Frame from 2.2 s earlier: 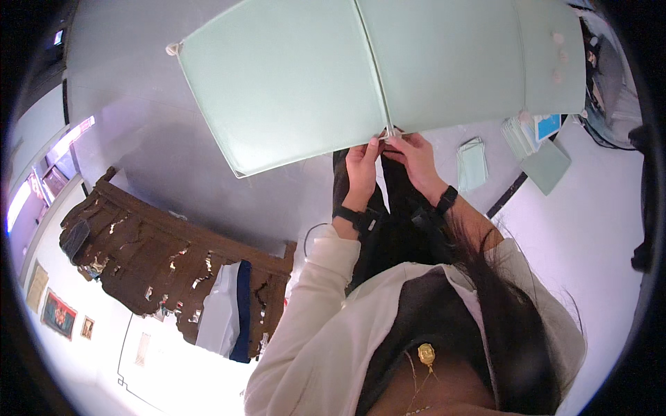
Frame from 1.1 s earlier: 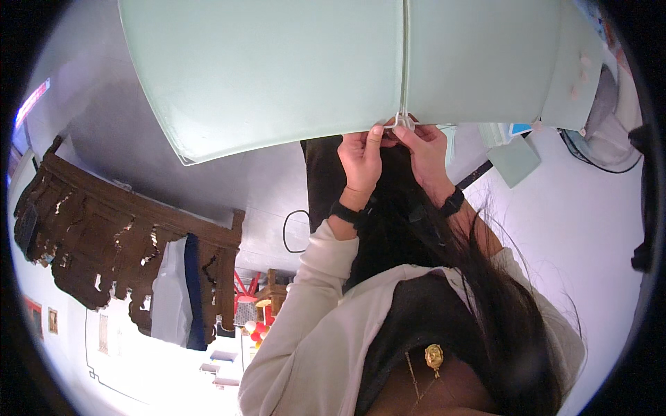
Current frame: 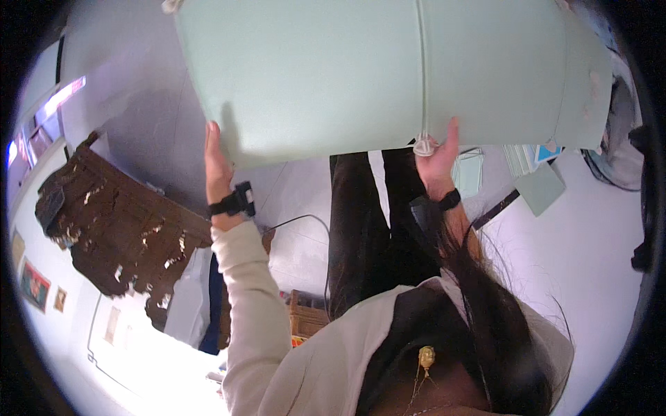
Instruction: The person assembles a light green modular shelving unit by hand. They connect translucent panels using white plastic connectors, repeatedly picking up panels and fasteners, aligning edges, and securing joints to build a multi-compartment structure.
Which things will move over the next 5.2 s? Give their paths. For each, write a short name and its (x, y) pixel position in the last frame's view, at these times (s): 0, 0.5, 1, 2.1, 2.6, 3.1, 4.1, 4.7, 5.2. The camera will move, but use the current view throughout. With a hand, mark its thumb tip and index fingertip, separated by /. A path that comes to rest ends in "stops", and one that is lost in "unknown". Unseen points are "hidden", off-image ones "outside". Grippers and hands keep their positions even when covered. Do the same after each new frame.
light green modular shelving unit: (395, 75) (398, 87) (426, 63) (392, 49) (259, 92) (246, 92) (258, 96) (298, 90) (318, 91)
round white plastic connector: (424, 146) (420, 147) (405, 143) hidden hidden hidden hidden hidden hidden
round white plastic connector: hidden hidden hidden (357, 149) (235, 169) (246, 174) (244, 169) stops
left hand: (204, 123)/(216, 117) (211, 125)/(219, 119) (207, 146)/(213, 140) (235, 156)/(241, 142) (231, 158)/(248, 146) (230, 162)/(247, 153) (243, 177)/(249, 155) (245, 174)/(250, 158) (240, 175)/(245, 159)
right hand: (451, 124)/(440, 114) (436, 121)/(436, 115) (453, 146)/(441, 150) (360, 153)/(351, 139) (243, 173)/(233, 165) (254, 178)/(243, 171) (253, 175)/(239, 165) (284, 156)/(283, 156) (280, 157)/(278, 157)

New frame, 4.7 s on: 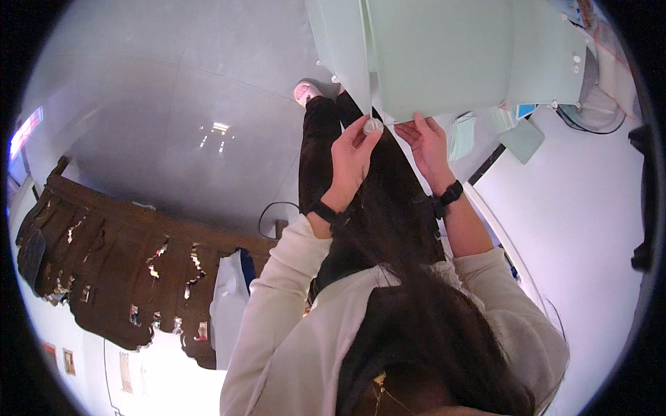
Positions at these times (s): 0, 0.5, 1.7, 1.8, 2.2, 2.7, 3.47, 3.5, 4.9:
light green modular shelving unit: (442, 57) (458, 61) (463, 29) (459, 26) (420, 38) (399, 34) (423, 41) (428, 42) (427, 67)
round white plastic connector: (373, 127) (369, 128) (368, 113) (369, 117) (378, 127) (383, 126) (379, 121) (379, 122) (370, 132)
left hand: (377, 133)/(369, 118) (372, 133)/(363, 119) (336, 109)/(348, 98) (335, 114)/(346, 97) (330, 121)/(341, 97) (338, 118)/(349, 95) (337, 112)/(356, 92) (337, 111)/(357, 92) (337, 95)/(342, 83)
right hand: (418, 112)/(407, 114) (415, 113)/(404, 115) outside outside outside outside outside outside (493, 100)/(502, 96)

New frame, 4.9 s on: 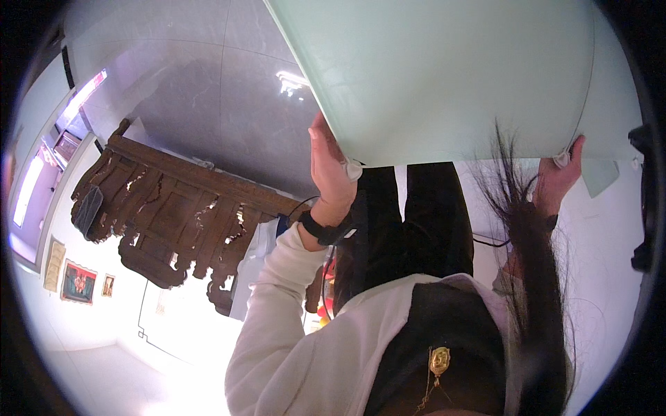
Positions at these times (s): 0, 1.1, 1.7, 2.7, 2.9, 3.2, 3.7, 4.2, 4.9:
light green modular shelving unit: (458, 78) (579, 5) hidden outside outside outside outside outside outside
left hand: (310, 127)/(332, 102) (270, 52)/(251, 10) outside unknown
right hand: (557, 135)/(573, 130) (596, 60)/(579, 47) (511, 126)/(503, 123) (396, 75)/(392, 77) (385, 60)/(381, 63) (368, 38)/(364, 36) (409, 104)/(404, 106) (452, 137)/(451, 137) (510, 168)/(508, 168)

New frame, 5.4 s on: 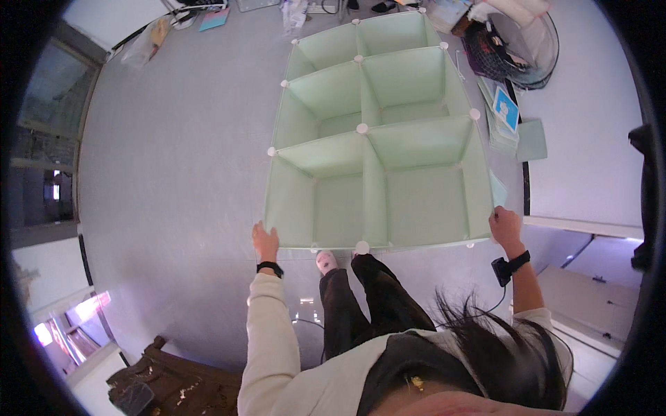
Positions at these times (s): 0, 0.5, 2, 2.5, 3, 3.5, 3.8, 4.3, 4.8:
light green modular shelving unit: (375, 135) (341, 140) (270, 145) stops
narrow light green panel: (498, 191) (498, 191) (498, 191) (498, 191) (498, 191) (498, 191) (502, 200) (495, 204) (549, 179)
small bunch of light green panels: hidden hidden hidden hidden hidden (522, 191) (511, 192) (507, 195) (555, 165)
left hand: (273, 229)/(263, 223) (397, 220)/(389, 217) (342, 241)/(334, 229) (440, 178)/(434, 178) (487, 123)/(482, 122) (513, 186)/(510, 185) (500, 186)/(501, 184) (499, 193)/(497, 190) (549, 164)/(547, 164)
right hand: (493, 216)/(497, 217) (385, 255)/(389, 248) (440, 244)/(440, 242) (503, 176)/(500, 178) (529, 216)/(524, 219) (512, 214)/(508, 214) (494, 209)/(489, 211) (495, 206)/(490, 210) (548, 190)/(547, 190)

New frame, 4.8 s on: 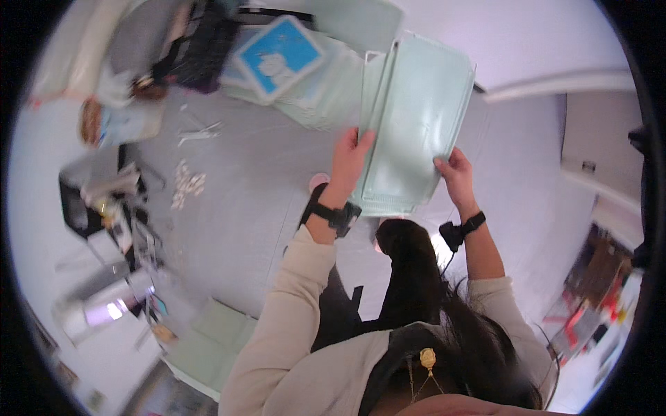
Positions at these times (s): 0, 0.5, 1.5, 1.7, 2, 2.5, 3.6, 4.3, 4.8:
light green modular shelving unit: (211, 345) (211, 345) (211, 345) (211, 345) (211, 345) (211, 345) outside outside outside
narrow light green panel: (421, 120) (257, 319) outside outside outside outside outside stops
small bunch of light green panels: (383, 130) outside outside stops
left hand: (374, 139)/(372, 134) (279, 392)/(269, 385) outside outside/(304, 412) outside outside outside outside outside
right hand: (437, 162)/(439, 148) (297, 338)/(287, 321) outside outside outside outside outside outside outside

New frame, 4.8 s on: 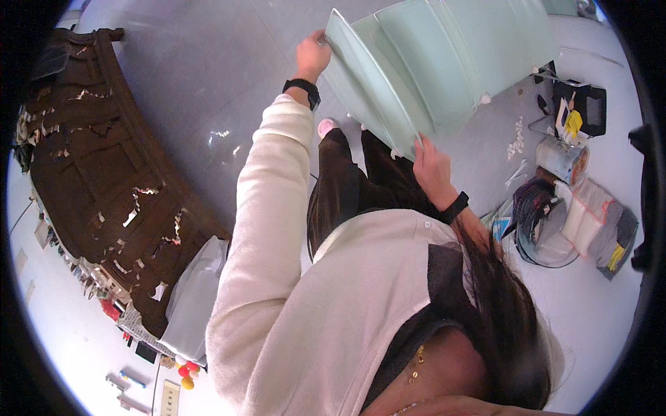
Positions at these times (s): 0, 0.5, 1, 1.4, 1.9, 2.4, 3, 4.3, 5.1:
light green modular shelving unit: (453, 62) (442, 81) (441, 80) (442, 79) (449, 66) (432, 84) (420, 102) (386, 90) (437, 106)
narrow light green panel: (373, 83) (378, 96) (377, 101) (374, 97) (371, 87) (373, 114) (373, 114) (373, 114) (369, 110)
left hand: (323, 44)/(324, 33) (318, 47)/(320, 35) (319, 50)/(324, 34) (321, 50)/(322, 34) (317, 48)/(325, 33) (314, 17)/(324, 20) (327, 9)/(323, 26) outside/(289, 5) (404, 176)/(408, 171)
right hand: (416, 144)/(417, 136) (419, 144)/(420, 136) (414, 149)/(416, 141) (411, 149)/(413, 142) (409, 147)/(411, 141) (444, 159)/(432, 159) (426, 146)/(413, 131) (417, 141)/(411, 135) (403, 137)/(392, 131)

